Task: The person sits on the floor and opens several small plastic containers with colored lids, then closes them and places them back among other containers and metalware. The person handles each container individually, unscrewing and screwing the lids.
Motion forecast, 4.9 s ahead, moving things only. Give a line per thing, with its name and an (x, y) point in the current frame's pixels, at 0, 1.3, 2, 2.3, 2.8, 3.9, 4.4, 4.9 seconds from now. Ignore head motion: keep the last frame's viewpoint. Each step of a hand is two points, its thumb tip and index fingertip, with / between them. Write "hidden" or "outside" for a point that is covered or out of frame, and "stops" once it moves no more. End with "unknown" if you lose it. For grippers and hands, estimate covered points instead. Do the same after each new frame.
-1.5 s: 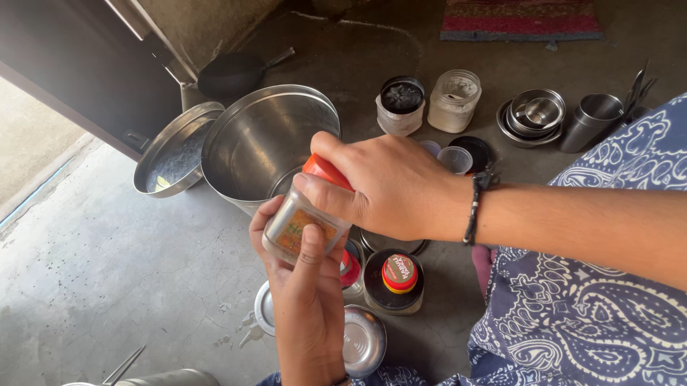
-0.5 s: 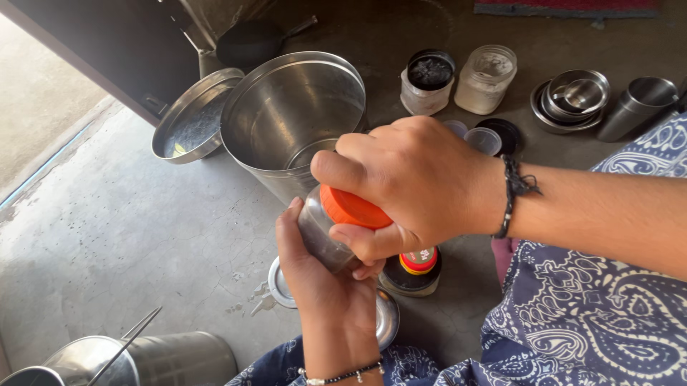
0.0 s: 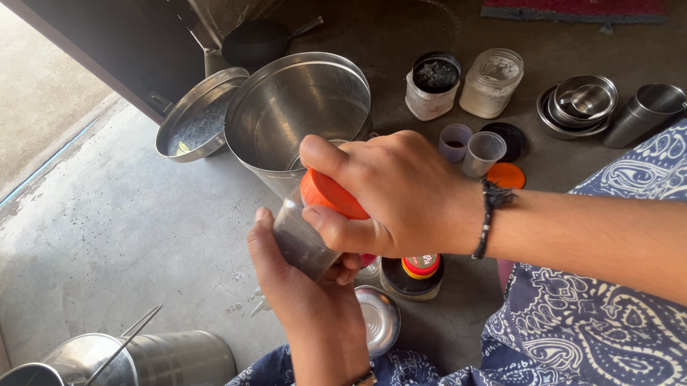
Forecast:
clear spice jar with red-orange cap: (317, 222) (270, 252) (288, 266) (283, 273) stops
left hand: (257, 220)/(313, 215) (215, 271)/(237, 239) (235, 260)/(258, 249) (233, 265)/(252, 253) (223, 264)/(223, 254) (362, 199)/(348, 142) (482, 153)/(458, 101) (522, 155)/(506, 115)
right hand: (311, 218)/(325, 169) (241, 275)/(262, 224) (288, 285)/(249, 267) (284, 283)/(247, 266) (296, 280)/(246, 252) (421, 187)/(374, 132) (497, 146)/(462, 89) (519, 157)/(510, 127)

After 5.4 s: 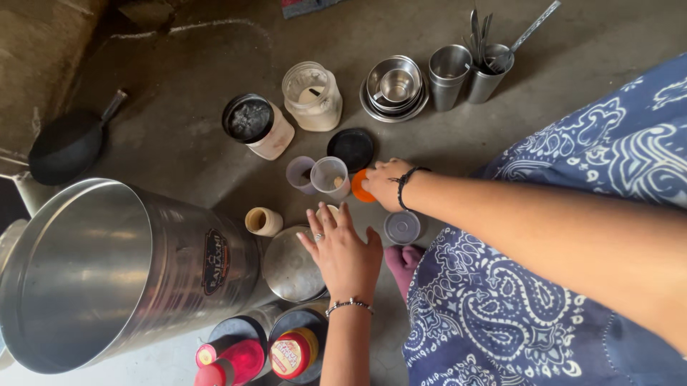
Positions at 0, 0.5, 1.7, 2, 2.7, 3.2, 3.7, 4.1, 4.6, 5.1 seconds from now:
flat orange plastic lid: (363, 186) (369, 194) (362, 244) (345, 221) (320, 177) (324, 189) (275, 197) (225, 253) (183, 363) outside
clear plastic tumbler container: (331, 177) (331, 177) (331, 177) (331, 177) (329, 189) (328, 200) (305, 217) (261, 286) hidden hidden
left hand: (368, 230)/(338, 202) (375, 248)/(348, 220) (348, 258)/(327, 218) (341, 237)/(313, 204) (346, 224)/(319, 195) (345, 227)/(316, 199) (322, 238)/(262, 210) (288, 276)/(216, 255) (247, 368)/(178, 358) outside
right hand: (384, 196)/(373, 189) (385, 224)/(372, 220) (349, 254)/(335, 223) (331, 233)/(322, 209) (329, 193)/(316, 173) (331, 202)/(318, 179) (280, 217)/(275, 184) (227, 295)/(220, 244) outside/(148, 372) outside

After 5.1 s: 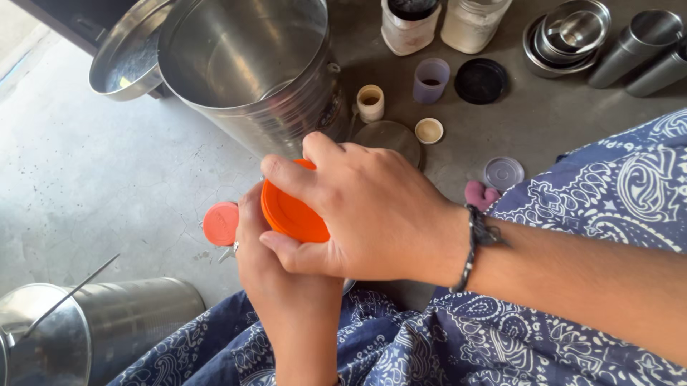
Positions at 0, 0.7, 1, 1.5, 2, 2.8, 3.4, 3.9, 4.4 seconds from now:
flat orange plastic lid: (297, 206) (294, 220) (288, 218) (290, 218) (291, 227) (215, 205) (217, 214) (204, 215) (209, 224)
clear plastic tumbler container: hidden hidden hidden hidden hidden (244, 249) (255, 272) (240, 275) (240, 281)
left hand: (329, 208)/(282, 182) (347, 224)/(301, 195) (341, 217)/(294, 196) (333, 212)/(294, 205) (347, 212)/(306, 183) (269, 203)/(183, 169) (241, 216)/(227, 204) (161, 268)/(177, 206) (98, 309)/(185, 226)
right hand: (275, 247)/(275, 165) (274, 270)/(259, 198) (279, 266)/(257, 193) (262, 253)/(263, 187) (266, 267)/(237, 220) (291, 330)/(211, 174) (301, 299)/(204, 210) (282, 294)/(178, 213) (281, 297)/(185, 229)

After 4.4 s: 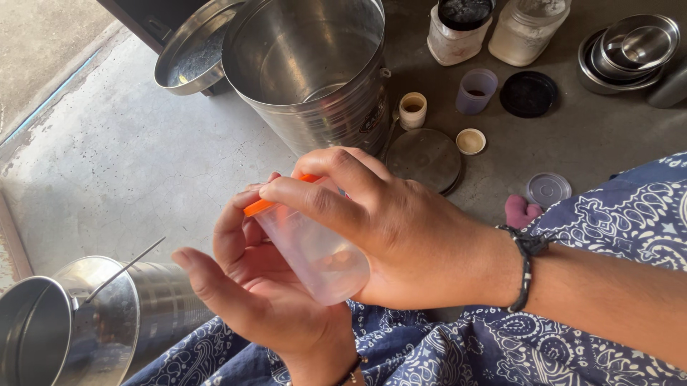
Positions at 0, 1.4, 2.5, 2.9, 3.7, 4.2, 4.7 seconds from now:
flat orange plastic lid: (279, 194) hidden (276, 198) (256, 216) (295, 187) (416, 139) (537, 92)
clear plastic tumbler container: (315, 246) (327, 249) (319, 244) (330, 248) (336, 228) (455, 154) hidden
left hand: (177, 260)/(255, 195) (238, 189)/(311, 169) (231, 197)/(292, 171) (252, 193)/(309, 169) (259, 189)/(304, 163) (407, 154)/(372, 101) (539, 118)/(489, 61)
right hand: (334, 273)/(266, 193) (338, 270)/(272, 186) (342, 282)/(285, 177) (334, 284)/(278, 176) (359, 253)/(289, 163) (430, 178)/(382, 95) (540, 125)/(506, 56)

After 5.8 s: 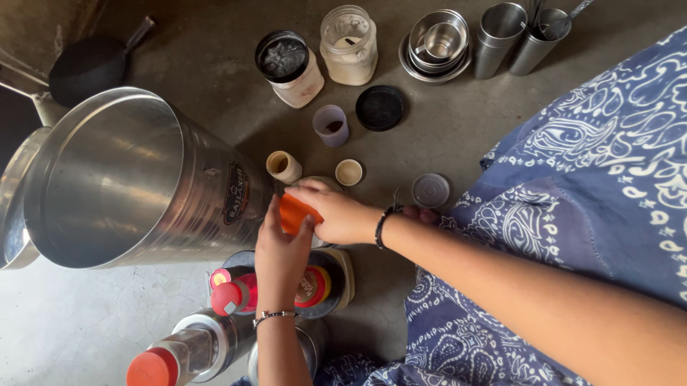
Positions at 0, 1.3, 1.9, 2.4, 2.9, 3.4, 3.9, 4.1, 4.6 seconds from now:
flat orange plastic lid: (297, 212) (299, 226) stops
small white plastic jar: (283, 166) (283, 166) (283, 166) (283, 166) (283, 166) (281, 164) (288, 170) (294, 154) (292, 146)
small white screw cap: (349, 172) (349, 172) (349, 172) (349, 172) (347, 165) (308, 147) (317, 157) (317, 154) (315, 148)
left hand: (311, 218)/(275, 194) (298, 207)/(275, 174) (352, 200)/(316, 165) (356, 206)/(342, 177) (355, 209)/(341, 182) (305, 173)/(282, 155) (292, 172)/(291, 169) (300, 164)/(297, 159) (309, 158)/(299, 148)
right hand: (320, 223)/(287, 190) (333, 182)/(305, 172) (350, 177)/(332, 168) (358, 203)/(350, 189) (358, 215)/(357, 198) (319, 178)/(312, 174) (321, 180)/(313, 173) (322, 171)/(313, 166) (310, 141)/(305, 136)

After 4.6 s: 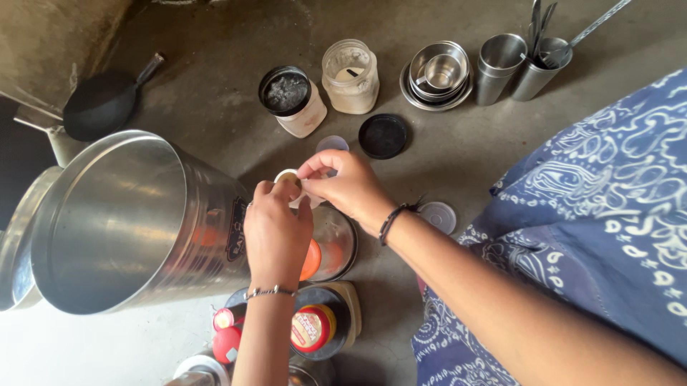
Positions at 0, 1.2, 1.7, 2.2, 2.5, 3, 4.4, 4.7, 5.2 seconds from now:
small white plastic jar: (290, 187) (249, 302) (244, 313) (219, 331) (204, 330) (205, 312) (194, 344) (195, 363) (176, 376)
small white screw cap: (312, 189) (207, 307) (178, 369) outside outside outside outside outside outside
left hand: (306, 202)/(295, 193) (262, 327)/(178, 310) (235, 355)/(143, 330) (197, 378)/(121, 335) outside/(98, 346) outside/(102, 351) outside outside outside
right hand: (306, 185)/(301, 178) (172, 309)/(171, 276) (170, 379)/(175, 344) outside/(139, 380) outside/(93, 332) outside/(136, 332) outside outside outside

